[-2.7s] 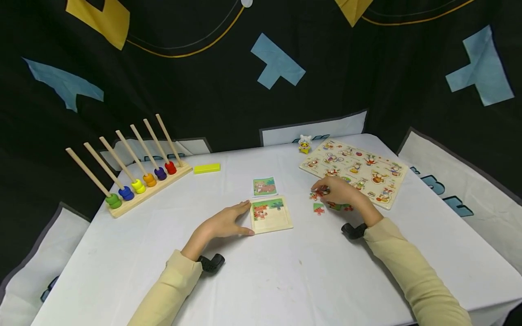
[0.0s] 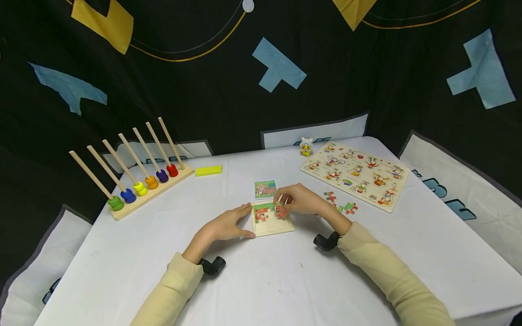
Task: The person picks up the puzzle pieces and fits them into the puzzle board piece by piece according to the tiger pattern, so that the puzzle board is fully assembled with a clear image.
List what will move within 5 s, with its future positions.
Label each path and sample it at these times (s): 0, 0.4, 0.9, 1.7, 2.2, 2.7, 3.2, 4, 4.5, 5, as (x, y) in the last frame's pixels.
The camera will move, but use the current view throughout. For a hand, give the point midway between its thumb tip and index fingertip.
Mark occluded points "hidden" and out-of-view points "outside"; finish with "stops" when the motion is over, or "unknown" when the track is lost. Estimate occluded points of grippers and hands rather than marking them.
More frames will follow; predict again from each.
orange-red tiger center puzzle piece: (281, 213) (272, 215) stops
red and teal edge puzzle piece: (330, 197) (330, 197) (330, 197) (330, 197) (330, 197) (330, 197) (330, 197) (330, 197) (330, 195) (321, 192)
right hand: (271, 206) (263, 208) (262, 209) (262, 217) (262, 218) (263, 218) (267, 218) (308, 192) (321, 194) (317, 188)

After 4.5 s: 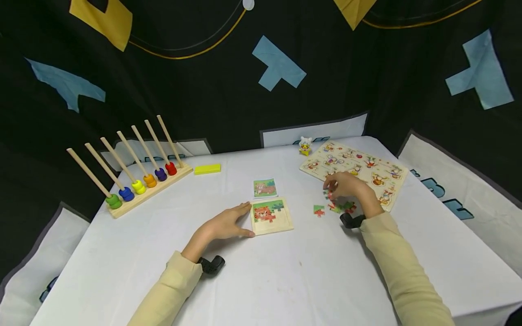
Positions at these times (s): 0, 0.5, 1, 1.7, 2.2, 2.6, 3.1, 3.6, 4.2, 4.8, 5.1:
red and teal edge puzzle piece: (329, 194) (320, 191) (299, 191) (280, 212) stops
right hand: (320, 193) (316, 187) (293, 187) (275, 207) (273, 209) (274, 211) (272, 213) (281, 201) (308, 198) (326, 207) (326, 206)

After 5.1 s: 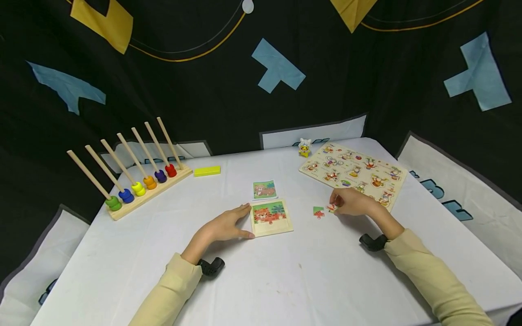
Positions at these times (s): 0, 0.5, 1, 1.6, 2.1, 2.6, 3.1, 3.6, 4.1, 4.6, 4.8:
green corner puzzle piece with orange tab: (333, 208) (327, 207) (290, 215) (262, 223) (260, 226) stops
right hand: (326, 208) (318, 202) (281, 210) (255, 218) (253, 220) (255, 221) (256, 221) (256, 219) (257, 221) (261, 216) (271, 208)

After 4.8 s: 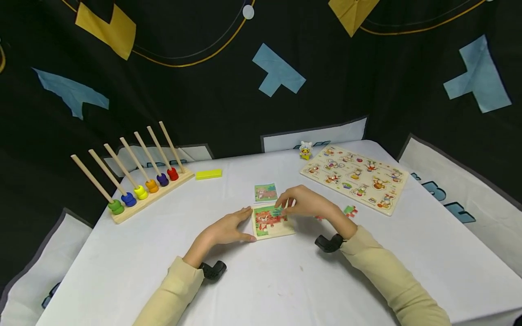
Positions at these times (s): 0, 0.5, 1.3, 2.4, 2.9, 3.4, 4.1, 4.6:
green edge puzzle piece with red tabs: (351, 211) (351, 212) (352, 214) (335, 211) (298, 216) (277, 225) stops
right hand: (273, 210) (315, 208) (343, 216) (325, 209) (289, 213) (269, 222) (265, 225) (265, 226)

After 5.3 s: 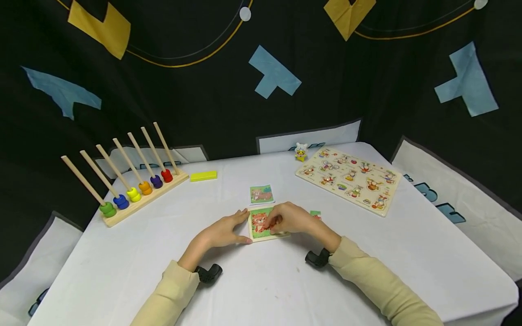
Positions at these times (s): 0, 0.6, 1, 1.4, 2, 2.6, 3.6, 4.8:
green and red corner puzzle piece: (316, 214) (316, 214) (314, 214) (311, 210) (289, 219) (282, 226) (281, 229) (281, 230)
right hand: (262, 229) (291, 212) (307, 214) (302, 211) (280, 218) (273, 221) (272, 224) (274, 226)

